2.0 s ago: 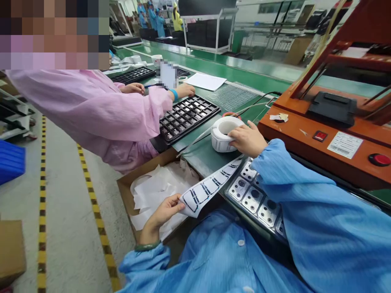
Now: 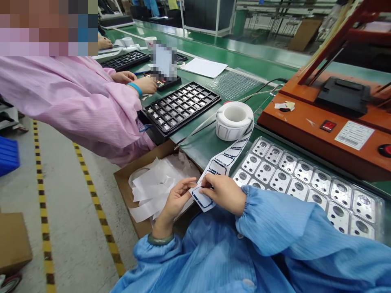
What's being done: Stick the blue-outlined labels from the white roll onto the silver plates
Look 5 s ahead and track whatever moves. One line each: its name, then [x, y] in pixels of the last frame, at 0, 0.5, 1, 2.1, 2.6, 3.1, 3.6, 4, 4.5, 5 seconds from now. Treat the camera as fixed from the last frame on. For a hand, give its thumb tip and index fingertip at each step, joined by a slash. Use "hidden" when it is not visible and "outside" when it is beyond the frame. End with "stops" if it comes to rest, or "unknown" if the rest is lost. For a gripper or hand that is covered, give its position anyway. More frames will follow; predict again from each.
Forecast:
white label roll with trailing strip: [235, 121] [239, 121] [240, 122] [243, 121] [245, 121] [242, 120] [236, 120] [236, 119] [231, 118] [231, 118]
blue-outlined label: hidden hidden hidden hidden [222, 197] [273, 152] [268, 150] [264, 154] [266, 155] [266, 146]
left hand: [196, 191]/[196, 180] [193, 184]/[191, 179] [202, 189]/[201, 184] [196, 185]/[193, 178] [215, 194]/[210, 180] [199, 177]/[197, 173] [188, 174]/[185, 168] [206, 158]/[205, 155] [259, 149]/[254, 153] [259, 140]/[257, 144]
right hand: [201, 190]/[204, 188] [208, 203]/[210, 202] [207, 200]/[208, 185] [208, 231]/[212, 236] [240, 194]/[239, 197] [273, 158]/[273, 156] [275, 156]/[275, 155] [272, 157]/[272, 156] [277, 157]/[273, 157] [272, 147]/[276, 148]

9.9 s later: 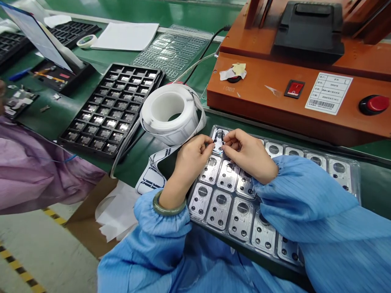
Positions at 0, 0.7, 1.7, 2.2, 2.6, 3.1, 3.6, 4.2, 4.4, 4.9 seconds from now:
silver plate with holes: [219, 139] [219, 139] [220, 142] [237, 179] [245, 199] [250, 195] [251, 195] [246, 194] stops
blue-outlined label: [218, 143] [218, 144] [220, 144] [236, 180] [244, 200] [247, 200] [248, 199] [246, 199] [245, 199] [246, 195]
left hand: [212, 146]/[212, 146] [212, 146]/[212, 146] [212, 147]/[212, 146] [223, 190]/[223, 185] [224, 210]/[231, 204] [231, 217]/[224, 197] [245, 205]/[237, 186] [246, 207]/[236, 191] [245, 207]/[237, 191] [247, 208]/[239, 193]
right hand: [226, 148]/[224, 144] [227, 149]/[223, 146] [225, 149]/[226, 145] [246, 194]/[247, 178] [255, 211]/[260, 200] [259, 212]/[267, 206] [265, 207]/[268, 206] [261, 197]/[263, 200] [259, 196]/[260, 199] [260, 195]/[259, 196]

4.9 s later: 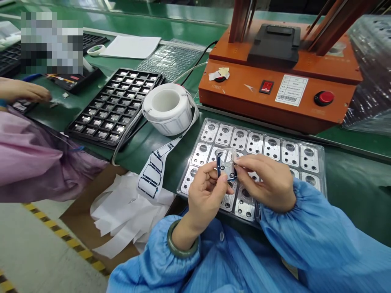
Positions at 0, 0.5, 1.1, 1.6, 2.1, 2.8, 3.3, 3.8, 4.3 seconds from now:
silver plate with holes: [226, 164] [227, 168] [229, 172] [230, 179] [227, 185] [228, 193] [230, 195] [234, 198] [233, 198]
blue-outlined label: [226, 167] [227, 169] [229, 172] [230, 179] [227, 185] [228, 194] [231, 196] [234, 199] [233, 199]
left hand: [226, 177]/[220, 166] [226, 177]/[222, 168] [227, 181]/[225, 170] [226, 179]/[222, 173] [218, 177]/[223, 175] [219, 178]/[222, 185] [216, 176]/[222, 185] [216, 176]/[224, 187] [214, 179]/[225, 186]
right hand: [238, 168]/[236, 166] [239, 168]/[238, 166] [239, 170]/[240, 156] [236, 170]/[240, 177] [233, 175]/[238, 181] [229, 183]/[235, 188] [229, 179]/[237, 186] [232, 177]/[240, 187] [231, 181]/[239, 189]

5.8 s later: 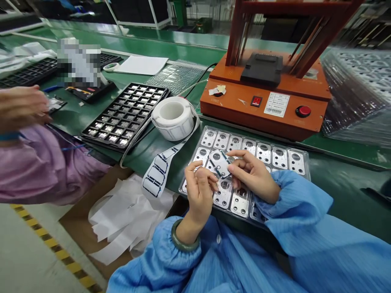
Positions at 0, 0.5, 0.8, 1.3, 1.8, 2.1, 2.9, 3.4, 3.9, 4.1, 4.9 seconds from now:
silver plate with holes: [221, 164] [211, 139] [209, 139] stops
blue-outlined label: [221, 164] [211, 139] [209, 139] stops
blue-outlined label: hidden hidden hidden [159, 160] [167, 162] [173, 134] [202, 182] [237, 171] [227, 153] [223, 153] [220, 152]
left hand: [202, 170]/[204, 167] [212, 182]/[215, 178] [172, 208]/[174, 204] [139, 197]/[128, 193] [146, 191]/[142, 186] [143, 192]/[141, 186] [205, 194]/[206, 202] [232, 179]/[226, 184] [219, 154]/[218, 155] [215, 154]/[215, 155] [214, 157]/[215, 157]
right hand: [228, 166]/[227, 158] [215, 138]/[215, 139] [207, 144]/[206, 144] [169, 164]/[169, 159] [166, 158]/[171, 160] [176, 128]/[180, 134] [213, 210]/[207, 202] [247, 173]/[247, 174] [236, 156]/[237, 160] [230, 156]/[230, 160] [225, 155]/[227, 160]

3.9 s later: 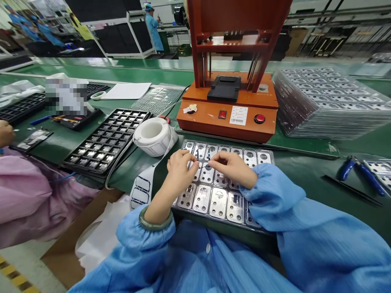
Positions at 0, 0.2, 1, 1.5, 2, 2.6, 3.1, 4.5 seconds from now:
right hand: [209, 164]/[212, 168] [205, 165]/[207, 168] [199, 164]/[202, 169] [203, 159]/[204, 164] stops

